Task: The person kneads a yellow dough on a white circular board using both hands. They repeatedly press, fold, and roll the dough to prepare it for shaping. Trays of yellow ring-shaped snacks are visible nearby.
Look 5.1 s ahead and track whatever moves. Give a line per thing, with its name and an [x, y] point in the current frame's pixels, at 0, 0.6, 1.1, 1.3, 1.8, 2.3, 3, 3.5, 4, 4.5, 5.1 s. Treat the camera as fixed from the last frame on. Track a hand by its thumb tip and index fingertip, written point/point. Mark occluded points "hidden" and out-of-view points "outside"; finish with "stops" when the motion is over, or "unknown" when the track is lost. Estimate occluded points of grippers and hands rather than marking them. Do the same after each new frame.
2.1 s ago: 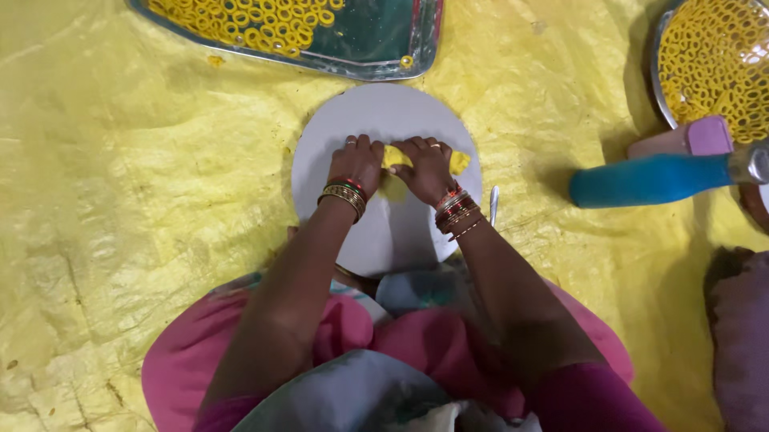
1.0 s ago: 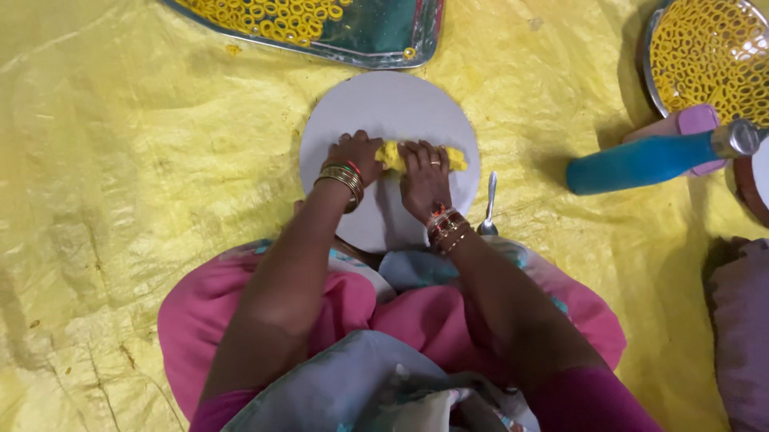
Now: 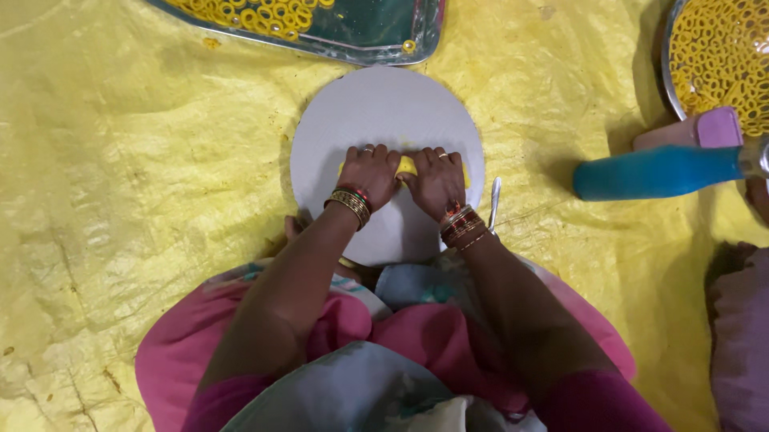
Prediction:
yellow dough: [405, 166] [406, 156] [392, 142] [394, 146] [397, 154] [396, 150] [397, 147] [394, 157] [383, 168] stops
left hand: [398, 181]/[390, 160] [397, 167]/[388, 152] [392, 157]/[386, 112] [397, 172]/[393, 114] [405, 170]/[397, 142] [399, 161]/[395, 144] [403, 163]/[396, 143] [396, 173]/[394, 154] [418, 192]/[409, 162] [406, 168]/[405, 159] [409, 170]/[402, 150]
right hand: [397, 173]/[408, 156] [403, 157]/[416, 150] [399, 161]/[407, 125] [409, 170]/[402, 134] [405, 172]/[410, 141] [412, 152]/[416, 141] [415, 147]/[423, 142] [424, 179]/[417, 154] [447, 157]/[441, 141] [420, 154]/[422, 157] [416, 140]/[421, 153]

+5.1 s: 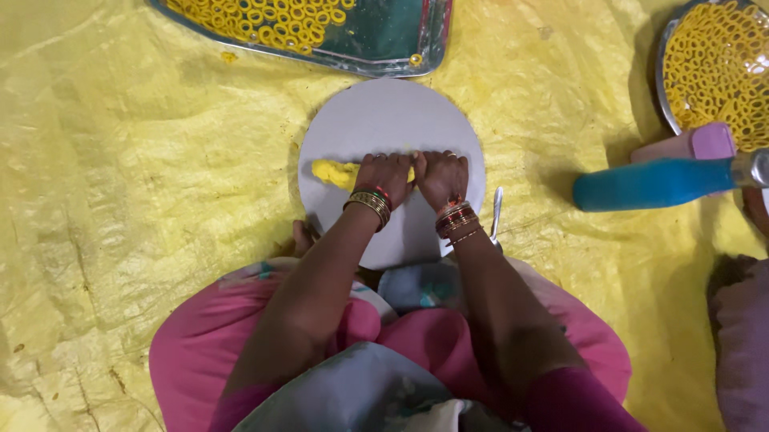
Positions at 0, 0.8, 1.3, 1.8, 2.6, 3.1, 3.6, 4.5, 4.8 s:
yellow dough: [383, 175] [393, 157] [400, 157] [402, 166] [405, 173] [403, 172] [403, 180] [406, 190] [408, 188]
left hand: [411, 182]/[405, 163] [390, 177]/[369, 154] [401, 162]/[388, 142] [408, 176]/[416, 162] [402, 191]/[405, 165] [409, 187]/[397, 154] [404, 213]/[407, 165] [404, 211]/[403, 168] [410, 211]/[399, 176]
right hand: [419, 153]/[423, 166] [426, 150]/[430, 152] [394, 191]/[388, 185] [425, 190]/[425, 188] [419, 150]/[408, 148] [407, 132]/[407, 139] [414, 165]/[408, 148] [400, 211]/[408, 166] [408, 210]/[405, 168]

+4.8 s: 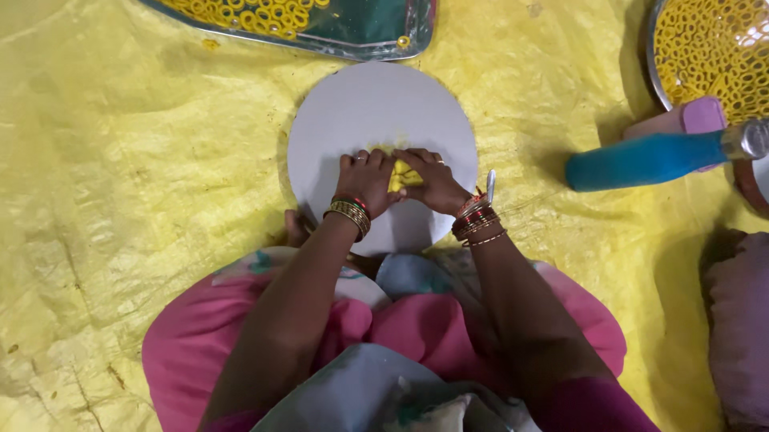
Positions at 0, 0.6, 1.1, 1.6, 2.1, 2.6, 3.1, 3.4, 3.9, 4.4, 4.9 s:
yellow dough: [400, 174] [397, 167] [394, 174] [397, 126] [384, 139] [386, 155] [387, 159] [382, 158] [381, 153] [384, 175] [394, 190]
left hand: [403, 197]/[390, 162] [402, 168]/[389, 156] [407, 165]/[391, 153] [385, 147]/[390, 132] [379, 155]/[373, 115] [380, 184]/[373, 143] [382, 176]/[376, 151] [382, 173]/[370, 150] [380, 165]/[368, 143] [374, 187]/[370, 166] [375, 206]/[375, 171]
right hand: [401, 196]/[396, 153] [407, 145]/[406, 147] [404, 145]/[402, 147] [416, 130]/[408, 117] [385, 158]/[386, 129] [380, 176]/[389, 133] [383, 176]/[384, 143] [384, 159]/[388, 142] [386, 151]/[387, 137] [400, 201]/[390, 166] [399, 207]/[397, 174]

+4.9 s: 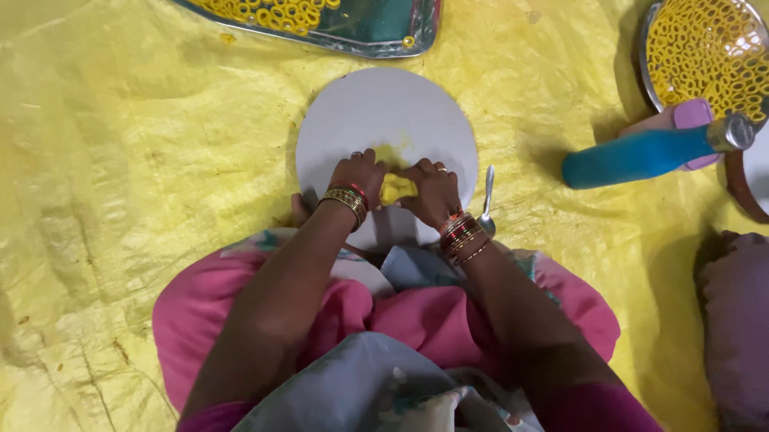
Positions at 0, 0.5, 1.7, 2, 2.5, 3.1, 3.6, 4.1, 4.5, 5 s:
yellow dough: [395, 188] [395, 177] [394, 169] [400, 190] [395, 181] [401, 167] [401, 166] [398, 166] [401, 165] [395, 121]
left hand: [377, 204]/[377, 170] [382, 187]/[376, 165] [382, 177]/[385, 159] [384, 204]/[388, 188] [392, 191]/[388, 166] [398, 149]/[392, 144] [398, 136]/[389, 147] [395, 134]/[386, 152] [402, 134]/[389, 141] [379, 135]/[379, 123]
right hand: [400, 205]/[399, 173] [397, 185]/[404, 164] [396, 187]/[392, 152] [396, 211]/[400, 185] [395, 199]/[404, 178] [409, 151]/[410, 146] [406, 139]/[409, 145] [404, 137]/[410, 146] [407, 140]/[414, 146] [414, 150]/[409, 129]

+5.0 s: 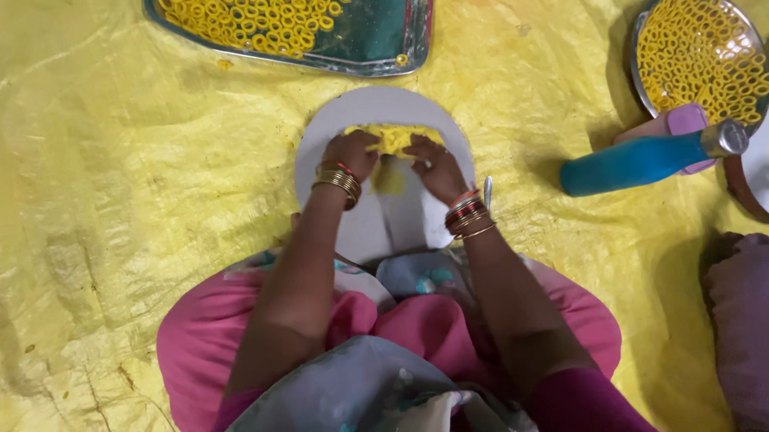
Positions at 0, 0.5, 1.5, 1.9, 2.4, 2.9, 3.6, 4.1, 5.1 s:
yellow dough: [393, 139] [401, 155] [397, 155] [400, 155] [398, 157] [405, 164] [403, 171] [401, 166] [390, 144]
left hand: [377, 153]/[377, 141] [403, 130]/[401, 108] [410, 171]/[398, 138] [410, 163]/[400, 142] [403, 180]/[398, 148] [399, 172]/[392, 139] [413, 184]/[408, 161] [415, 170]/[405, 163] [409, 178]/[404, 128]
right hand: [412, 166]/[406, 146] [425, 132]/[423, 119] [409, 130]/[412, 136] [411, 135]/[414, 137] [422, 183]/[415, 151] [425, 174]/[429, 137] [422, 177]/[419, 158] [423, 161]/[431, 159] [438, 168]/[425, 150]

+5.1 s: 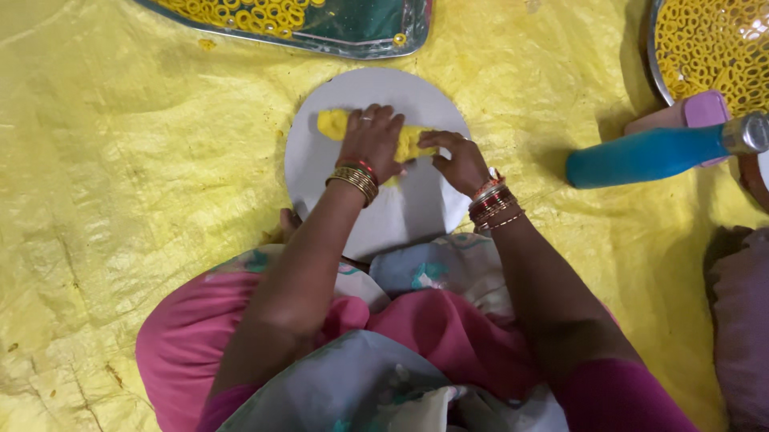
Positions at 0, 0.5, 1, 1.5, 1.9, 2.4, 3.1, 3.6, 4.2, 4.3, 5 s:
yellow dough: [384, 134] [385, 138] [387, 132] [387, 133] [382, 145] [377, 154] [383, 152] [372, 143] [369, 156] stops
left hand: [403, 170]/[399, 118] [405, 168]/[410, 129] [410, 147]/[402, 133] [407, 153]/[400, 134] [401, 169]/[398, 145] [414, 178]/[409, 150] [413, 161]/[406, 153] [412, 172]/[404, 129] [409, 179]/[401, 154] [407, 175]/[404, 148] [411, 158]/[404, 153]
right hand: [434, 160]/[422, 141] [416, 164]/[418, 128] [423, 142]/[424, 129] [420, 148]/[423, 131] [428, 173]/[421, 145] [420, 178]/[420, 149] [424, 162]/[440, 161] [433, 158]/[432, 131] [424, 176]/[419, 163] [423, 178]/[423, 168] [426, 161]/[432, 160]

